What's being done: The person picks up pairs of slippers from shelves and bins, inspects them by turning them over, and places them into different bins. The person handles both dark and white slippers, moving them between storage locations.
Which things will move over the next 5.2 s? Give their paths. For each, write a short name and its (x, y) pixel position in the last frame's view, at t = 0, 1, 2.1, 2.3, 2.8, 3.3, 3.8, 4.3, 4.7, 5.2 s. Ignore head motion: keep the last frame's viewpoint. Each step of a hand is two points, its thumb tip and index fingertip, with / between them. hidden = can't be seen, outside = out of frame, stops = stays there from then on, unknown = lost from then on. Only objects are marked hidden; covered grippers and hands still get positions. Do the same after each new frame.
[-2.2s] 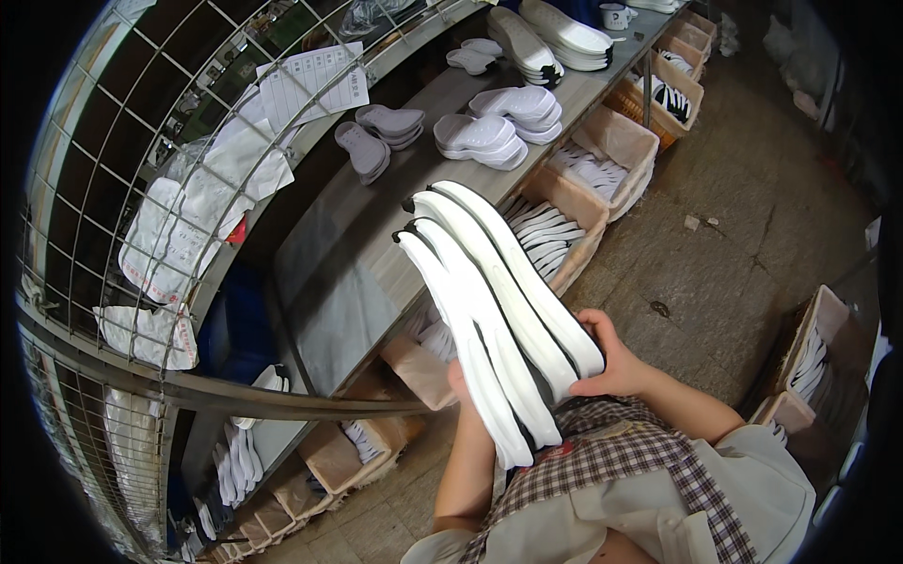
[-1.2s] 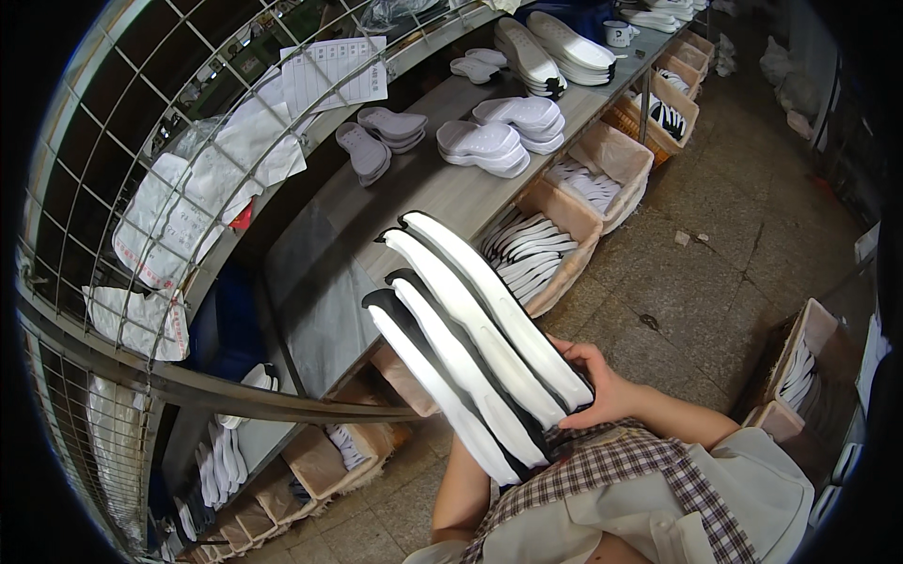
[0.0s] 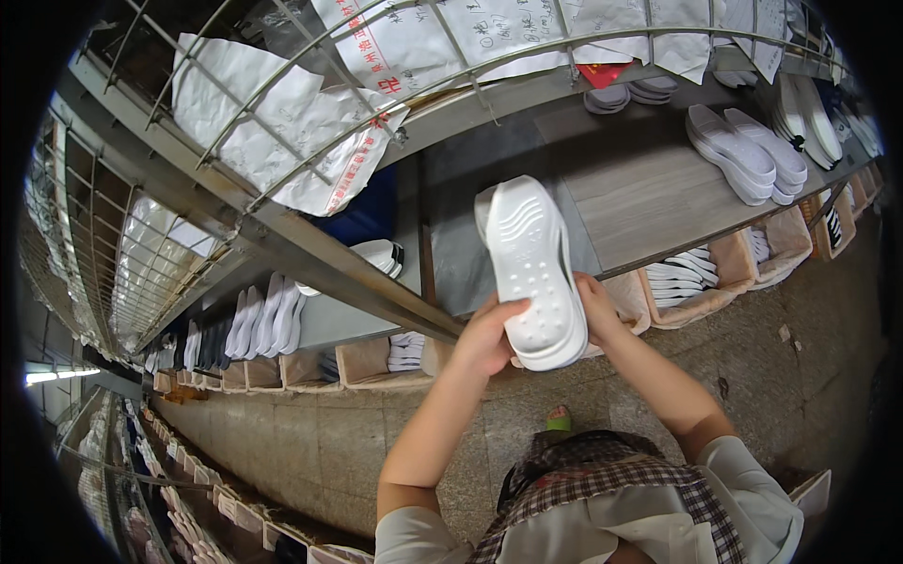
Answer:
pair of white soles with black trim: (662, 337) (685, 314) (762, 343) (763, 355) (768, 365) (767, 357) (746, 361) (727, 364) stops
left hand: (524, 301)/(528, 287) (668, 413)/(665, 363) (716, 455)/(733, 383) (735, 445)/(731, 376) (736, 440)/(740, 382) (731, 436)/(738, 384) (731, 404)/(721, 347) (718, 366)/(735, 355) (711, 376)/(736, 364) (703, 372)/(718, 355)
right hand: (568, 281)/(555, 278) (694, 391)/(695, 345) (752, 394)/(740, 365) (765, 388)/(746, 365) (770, 388)/(751, 368) (772, 385)/(750, 367) (761, 380)/(737, 366) (802, 382)/(782, 358) (787, 396)/(781, 367) (738, 446)/(755, 397)

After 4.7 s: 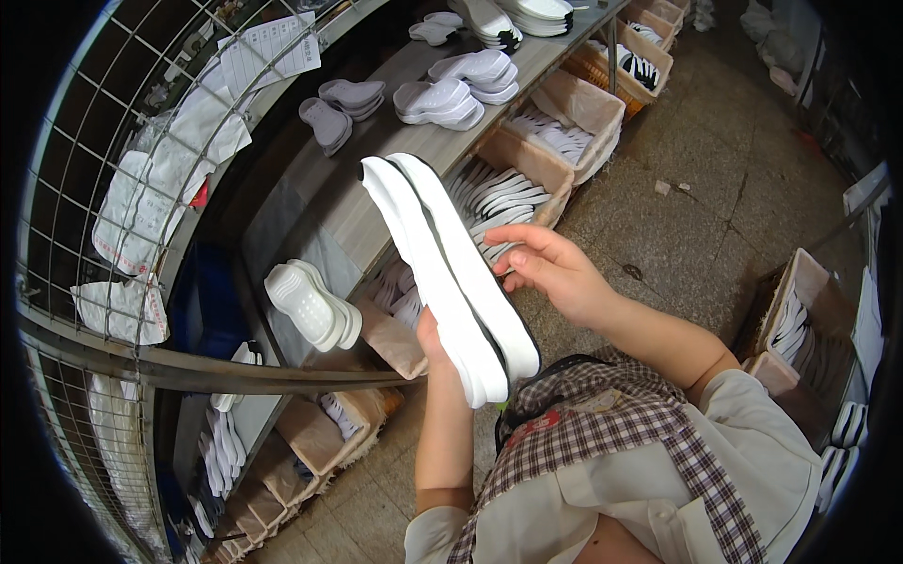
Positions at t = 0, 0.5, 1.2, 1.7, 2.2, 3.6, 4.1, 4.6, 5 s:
pair of white soles with black trim: (451, 279) (448, 278) (484, 300) (489, 212) (483, 221) (490, 219) (440, 247) (362, 217) (359, 220)
pair of white soles with black trim: hidden hidden hidden hidden hidden (511, 251) (499, 211) (395, 175) (383, 177)
left hand: (433, 294)/(463, 267) (452, 293)/(473, 269) (472, 304)/(498, 296) (480, 211)/(485, 216) (477, 223)/(475, 223) (487, 235)/(494, 224) (441, 263)/(441, 255) (364, 223)/(358, 224) (305, 326)/(281, 336)
right hand: (513, 257)/(488, 239) (511, 332)/(499, 280) (539, 343)/(533, 311) (607, 393)/(613, 391) (569, 417)/(573, 419) (534, 276)/(548, 251) (527, 265)/(523, 241) (415, 178)/(416, 171) (390, 271)/(385, 265)

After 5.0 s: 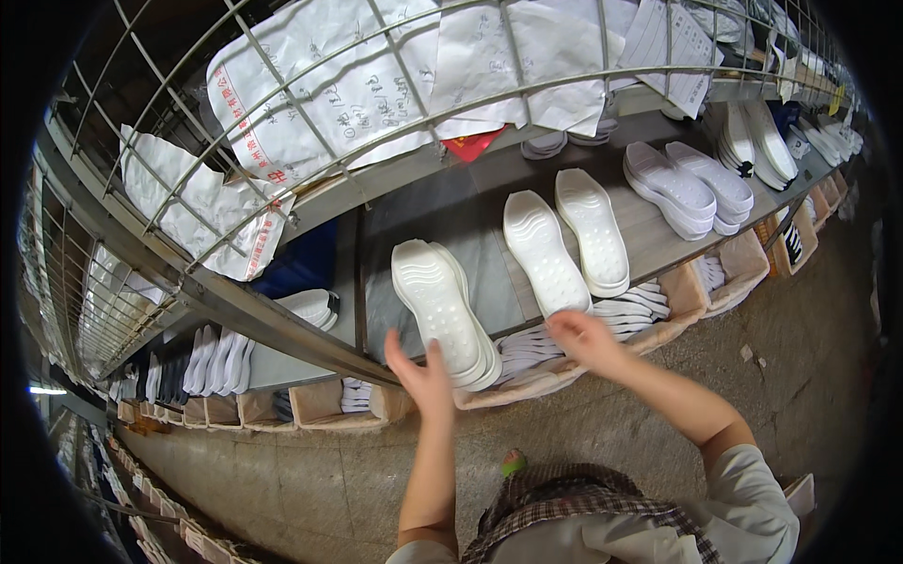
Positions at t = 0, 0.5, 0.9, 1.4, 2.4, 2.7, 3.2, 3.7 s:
pair of white soles with black trim: (443, 313) (447, 321) (485, 365) (424, 485) (273, 307) stops
left hand: (431, 340)/(391, 330) (436, 360)/(439, 332) (480, 403)/(492, 377) (433, 507)/(417, 459) (288, 306)/(278, 328) (290, 319)/(284, 332) (342, 413)/(336, 409) (572, 350)/(565, 296)
right hand: (556, 337)/(550, 324) (487, 392)/(498, 346) (534, 474)/(546, 415) (510, 523)/(487, 482) (434, 476)/(432, 466) (433, 475)/(432, 466) (491, 483)/(492, 469) (617, 508)/(623, 492)

